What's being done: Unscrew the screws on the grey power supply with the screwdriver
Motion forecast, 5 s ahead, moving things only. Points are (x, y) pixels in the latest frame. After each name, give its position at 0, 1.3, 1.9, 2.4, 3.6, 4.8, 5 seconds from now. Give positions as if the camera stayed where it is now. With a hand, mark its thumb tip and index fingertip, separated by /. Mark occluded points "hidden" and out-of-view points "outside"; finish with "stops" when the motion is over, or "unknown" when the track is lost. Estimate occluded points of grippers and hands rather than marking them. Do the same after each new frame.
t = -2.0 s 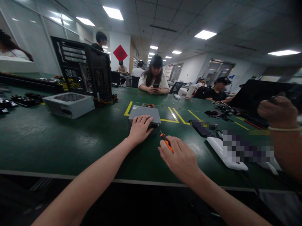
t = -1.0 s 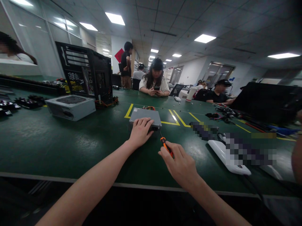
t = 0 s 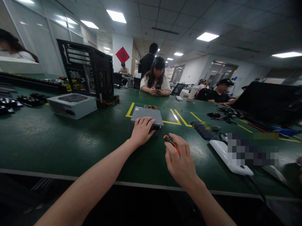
orange and black screwdriver: (168, 140) (169, 140) (166, 149) (164, 148) stops
left hand: (153, 130)/(156, 120) (154, 130)/(156, 121) (153, 130)/(156, 120) (153, 130)/(156, 120) (153, 130)/(156, 120) (154, 131)/(157, 130) (154, 133)/(158, 131)
right hand: (169, 149)/(165, 143) (169, 148)/(170, 142) (167, 154)/(169, 152) (164, 147)/(162, 146) (164, 146)/(162, 146) (162, 146)/(158, 144) (162, 146)/(159, 145)

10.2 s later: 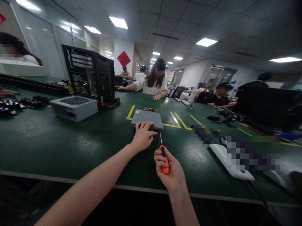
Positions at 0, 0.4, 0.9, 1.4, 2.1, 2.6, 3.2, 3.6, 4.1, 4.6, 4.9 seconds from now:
orange and black screwdriver: (163, 151) (163, 152) (163, 152) (162, 152) (162, 152) (163, 153) (163, 154) (167, 151) (171, 144) (171, 146) (170, 147)
left hand: (152, 136)/(158, 134) (151, 136)/(158, 134) (151, 136)/(158, 133) (151, 136)/(158, 134) (151, 136)/(158, 134) (154, 134)/(157, 132) (165, 139)/(163, 144) (163, 137)/(161, 144) (153, 130)/(154, 125) (154, 134)/(157, 134) (152, 136)/(158, 133)
right hand: (163, 150)/(161, 149) (163, 151)/(161, 149) (163, 150)/(160, 148) (163, 150)/(159, 149) (163, 149)/(158, 147) (163, 151)/(161, 150) (170, 155)/(166, 149) (168, 164)/(161, 157) (171, 152)/(168, 153) (170, 155)/(171, 153) (169, 155)/(168, 155)

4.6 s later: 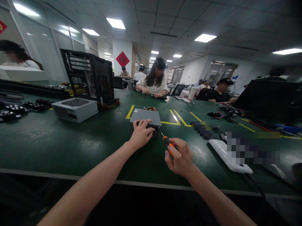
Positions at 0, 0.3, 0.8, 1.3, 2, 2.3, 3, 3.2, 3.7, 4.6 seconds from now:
right hand: (168, 150)/(167, 148) (167, 151)/(165, 150) (166, 150)/(164, 150) (164, 152)/(164, 147) (166, 148)/(164, 144) (169, 150)/(164, 146) (166, 149)/(160, 144) (165, 148)/(164, 142) (165, 149)/(160, 144) (164, 147)/(167, 141)

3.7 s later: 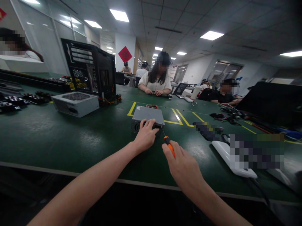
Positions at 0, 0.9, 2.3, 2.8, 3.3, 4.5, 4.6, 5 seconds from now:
right hand: (170, 151)/(165, 145) (169, 148)/(172, 142) (170, 148)/(169, 142) (169, 147)/(170, 142) (169, 151)/(165, 145) (168, 149)/(166, 144) (168, 148)/(169, 143) (168, 149)/(166, 142)

